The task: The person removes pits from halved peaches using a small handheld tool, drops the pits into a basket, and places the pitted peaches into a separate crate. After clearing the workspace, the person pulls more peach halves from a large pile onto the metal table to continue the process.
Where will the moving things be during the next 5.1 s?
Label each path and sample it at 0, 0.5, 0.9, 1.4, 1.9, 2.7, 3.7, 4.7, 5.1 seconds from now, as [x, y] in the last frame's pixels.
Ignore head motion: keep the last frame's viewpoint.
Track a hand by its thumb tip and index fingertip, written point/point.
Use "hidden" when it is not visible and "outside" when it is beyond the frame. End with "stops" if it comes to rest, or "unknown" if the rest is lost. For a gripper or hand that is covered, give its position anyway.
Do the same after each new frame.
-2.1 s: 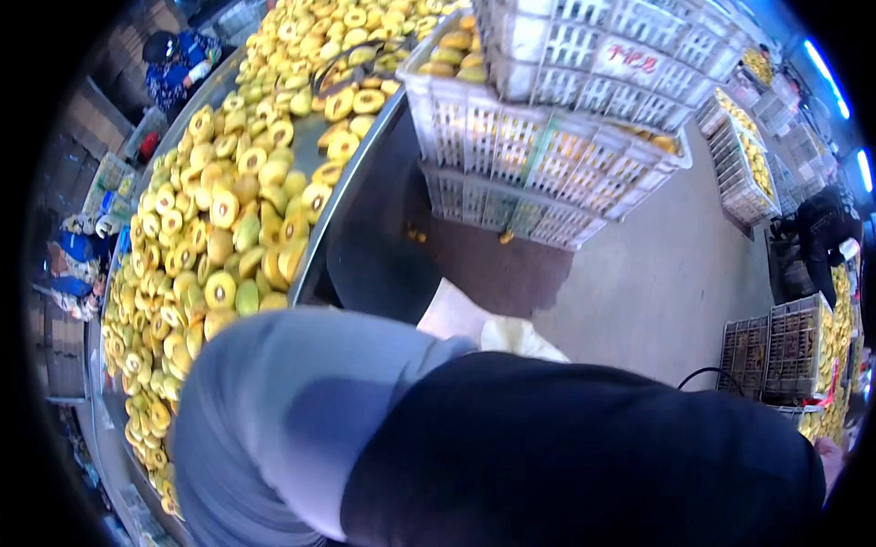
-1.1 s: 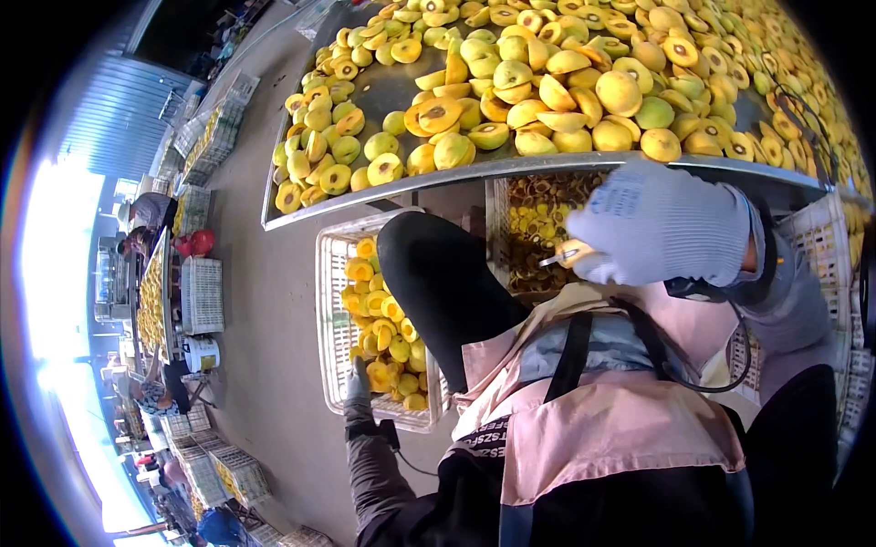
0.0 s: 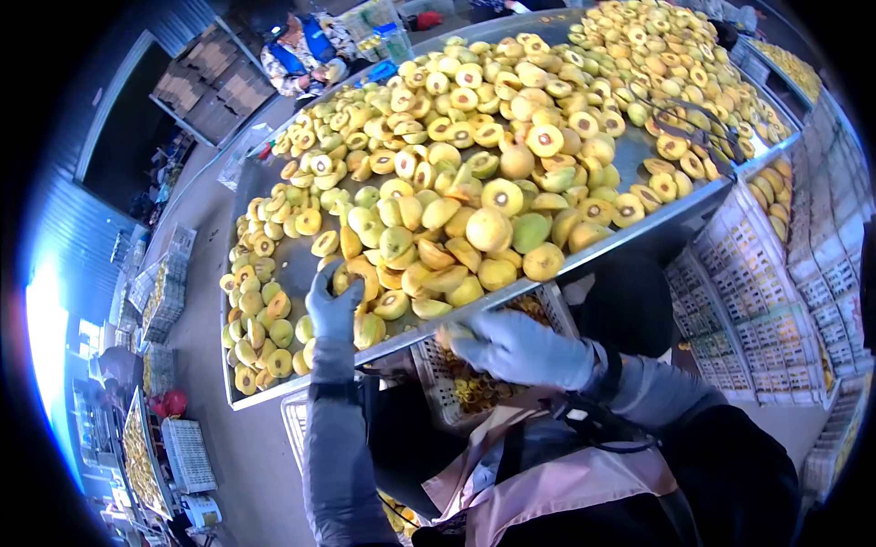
small pitting knife: [453, 336] [464, 332] [456, 409] [467, 357] [471, 364] [474, 376] [490, 376] [484, 389] [479, 368]
yellow peach half: [346, 283] [420, 364] [438, 362] [440, 359] [446, 360] [456, 362] [476, 361] [316, 455] hidden
left hand: [361, 284]/[343, 270] [383, 351]/[412, 324] [402, 348]/[428, 327] [449, 344]/[427, 322] [443, 345]/[427, 323] [436, 347]/[445, 336] [466, 355]/[467, 340] [296, 400]/[276, 381] [355, 314]/[355, 303]
right hand: [463, 361]/[466, 347] [448, 354]/[458, 338] [464, 418]/[465, 400] [470, 383]/[478, 357] [477, 392]/[482, 349] [484, 400]/[486, 383] [489, 388]/[491, 376] [491, 398]/[497, 385] [480, 384]/[489, 368]

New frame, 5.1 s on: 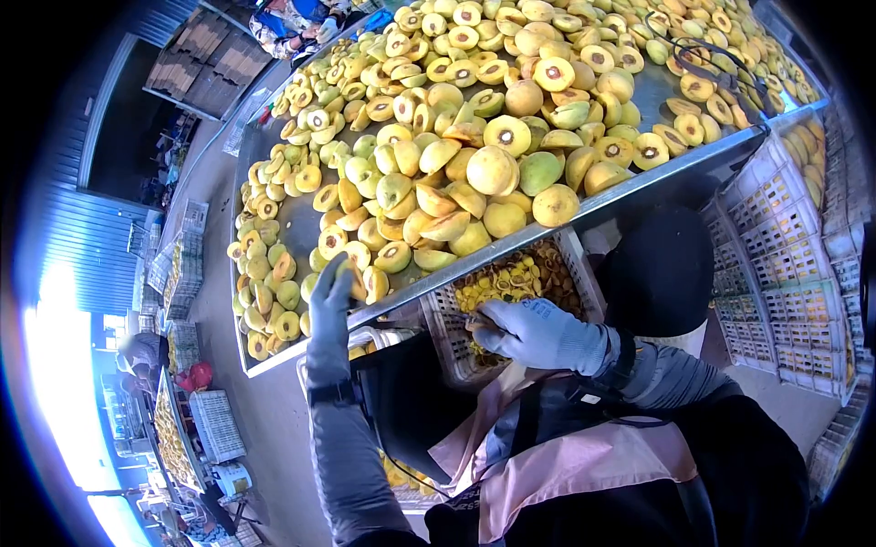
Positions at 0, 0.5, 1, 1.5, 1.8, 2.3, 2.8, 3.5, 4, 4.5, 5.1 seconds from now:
small pitting knife: [479, 323] [447, 304] [452, 311] [455, 315] [453, 307] [469, 324] [468, 328] [476, 330] [494, 334] [477, 319] [457, 291]
greenish-yellow peach half: [353, 282] [420, 309] [430, 311] [429, 315] [437, 307] [439, 319] [451, 315] [468, 316] [309, 400] hidden hidden
orange-yellow peach half: [375, 284] [375, 284] [375, 284] [375, 284] [375, 284] [375, 284] [375, 284] [375, 284] [375, 284] [375, 280] [439, 314]
left hand: [347, 270]/[349, 258] [382, 306]/[404, 264] [391, 316]/[410, 272] [414, 302]/[407, 277] [406, 325]/[409, 274] [452, 310]/[435, 286] [425, 298]/[447, 288] [446, 307]/[464, 294] [287, 383]/[298, 375] [387, 285]/[365, 264] [401, 298]/[441, 285]
right hand: [480, 341]/[491, 322] [453, 333]/[457, 301] [464, 341]/[460, 297] [461, 345]/[459, 302] [464, 343]/[459, 308] [475, 348]/[476, 322] [478, 350]/[472, 338] [474, 341]/[472, 341] [502, 343]/[502, 325] [479, 337]/[489, 322] [462, 309]/[460, 282]

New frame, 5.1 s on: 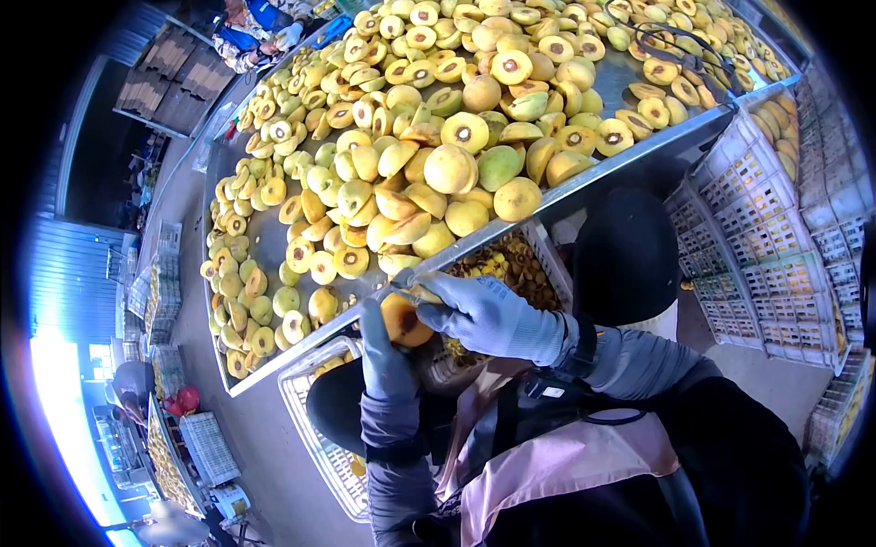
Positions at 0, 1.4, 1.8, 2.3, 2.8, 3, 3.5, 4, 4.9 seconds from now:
small pitting knife: [419, 294] [437, 328] [455, 326] [447, 340] [408, 325] [405, 314] [414, 302] [422, 292] [425, 322]
orange-yellow peach half: [404, 319] [423, 304] [323, 387] hidden hidden hidden hidden hidden hidden
yellow peach half: [323, 305] [323, 305] [323, 305] [318, 304] [321, 304] [359, 310] [391, 306] [402, 315] [400, 311]
left hand: [365, 306]/[406, 289] [385, 307]/[404, 281] [278, 382]/[310, 357] [322, 306]/[304, 289] [290, 300]/[315, 264] [320, 304]/[352, 266] [354, 312]/[367, 269] [379, 316]/[389, 289] [362, 318]/[374, 287]
right hand: [425, 312]/[422, 285] [445, 349]/[443, 327] [459, 342]/[454, 310] [465, 353]/[458, 329] [422, 347]/[425, 322] [418, 343]/[417, 311] [426, 326]/[426, 299] [434, 313]/[438, 290] [440, 346]/[433, 324]

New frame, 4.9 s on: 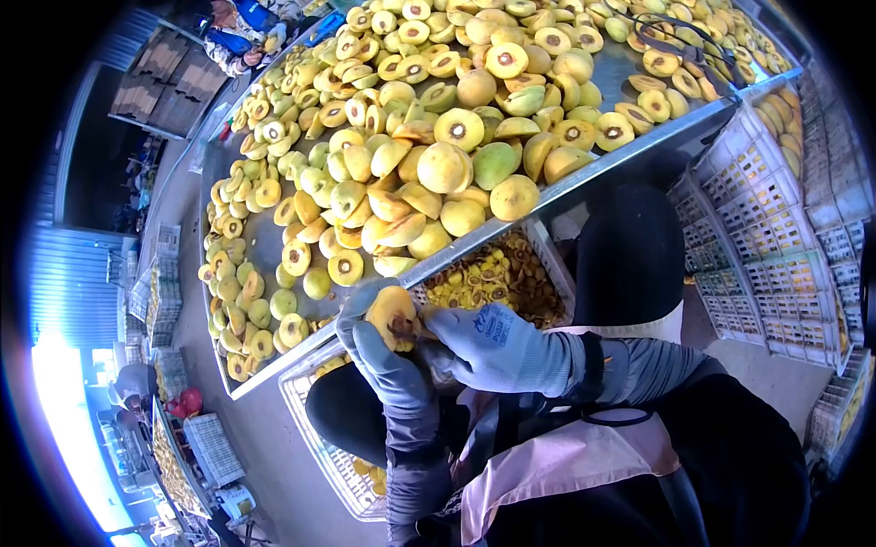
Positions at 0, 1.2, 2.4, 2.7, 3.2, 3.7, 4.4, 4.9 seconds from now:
small pitting knife: [420, 328] [456, 336] [401, 314] [408, 314] [422, 316] [439, 316] [446, 345] [412, 310]
yellow peach half: [393, 319] [307, 420] hidden hidden hidden hidden hidden hidden
small yellow peach half: [316, 283] [316, 283] [362, 305] [380, 320] [397, 309] [373, 343] hidden hidden
left hand: [355, 326]/[367, 293] [273, 406]/[297, 387] [350, 336]/[347, 267] [397, 322]/[365, 287] [359, 310]/[381, 277] [372, 337]/[354, 309] [277, 269]/[262, 248] [300, 274]/[287, 252]
right hand: [435, 352]/[428, 331] [460, 349]/[453, 322] [413, 338]/[409, 309] [424, 342]/[418, 308] [421, 334]/[410, 314] [440, 326]/[432, 328] [465, 355]/[458, 335] [407, 332]/[406, 301]

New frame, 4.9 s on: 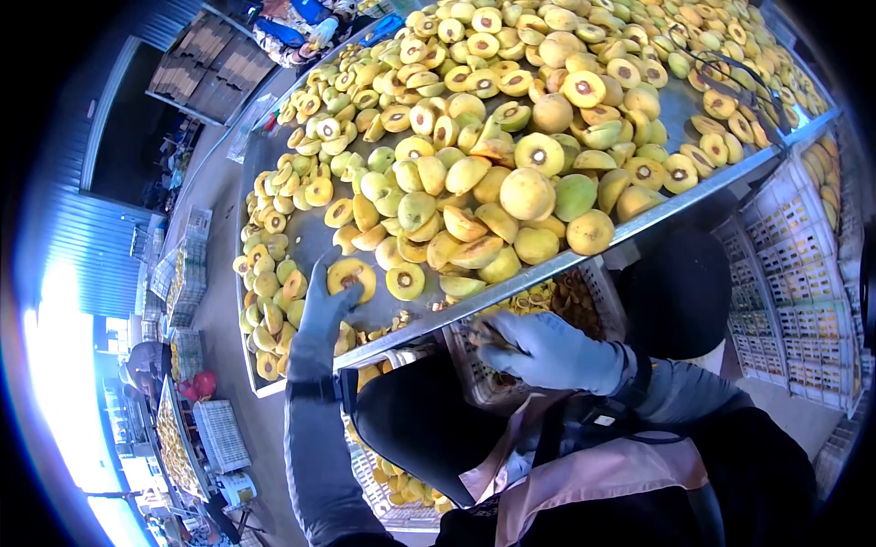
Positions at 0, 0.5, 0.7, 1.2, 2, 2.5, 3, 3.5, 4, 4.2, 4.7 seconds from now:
small pitting knife: [490, 336] [517, 307] [507, 331] [490, 361] [497, 374] [500, 368] [505, 372] [511, 370] [503, 363] [524, 348] [536, 342]
large yellow peach half: [352, 280] [452, 355] [479, 352] [456, 356] [477, 364] [478, 353] [489, 354] [496, 356] [402, 407] [324, 447] hidden
left hand: [358, 282]/[344, 257] [476, 370]/[452, 333] [467, 364]/[459, 310] [410, 363]/[431, 320] [422, 347]/[466, 326] [428, 353]/[462, 318] [460, 342]/[475, 332] [467, 348]/[485, 331] [419, 402]/[357, 388] [297, 433]/[304, 423] [401, 273]/[386, 272]
right hand: [484, 359]/[483, 326] [508, 323]/[509, 307] [506, 360]/[506, 316] [494, 388]/[503, 366] [504, 396]/[512, 374] [500, 394]/[512, 382] [511, 396]/[515, 387] [507, 383]/[512, 393] [507, 376]/[504, 360] [526, 359]/[527, 337] [539, 353]/[548, 336]

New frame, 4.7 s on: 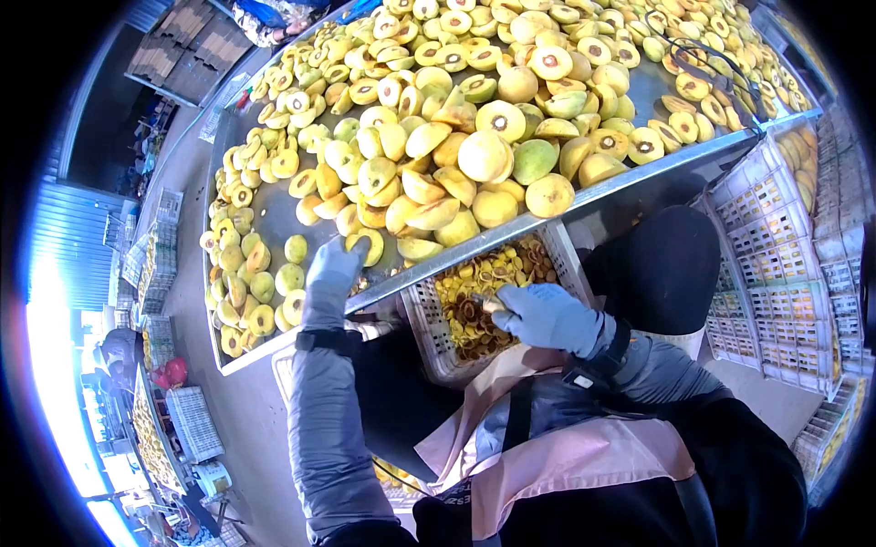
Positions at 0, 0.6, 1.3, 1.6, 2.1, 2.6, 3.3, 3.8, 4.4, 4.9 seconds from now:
small pitting knife: [495, 308] [437, 303] [443, 303] [446, 310] [451, 319] [450, 325] [463, 325] [479, 326] [474, 328] [438, 296]
greenish-yellow peach half: [365, 246] [403, 295] [430, 297] [431, 302] [440, 310] [447, 306] [457, 317] [346, 405] hidden hidden
yellow peach half: hidden [356, 221] [356, 221] [356, 221] [356, 221] [356, 221] [356, 221] [356, 221] [347, 216] [377, 279]
left hand: [361, 240]/[347, 240] [376, 289]/[385, 251] [381, 306]/[396, 265] [393, 296]/[400, 266] [385, 277]/[431, 271] [406, 290]/[429, 277] [428, 298]/[447, 294] [292, 378]/[332, 365] [368, 237]/[347, 202] [325, 277]/[364, 251]
right hand: [498, 319]/[508, 301] [437, 324]/[442, 296] [449, 332]/[456, 297] [452, 336]/[456, 302] [462, 351]/[455, 326] [465, 361]/[450, 349] [468, 346]/[468, 324] [491, 344]/[482, 320] [486, 343]/[485, 320] [444, 325]/[447, 292]

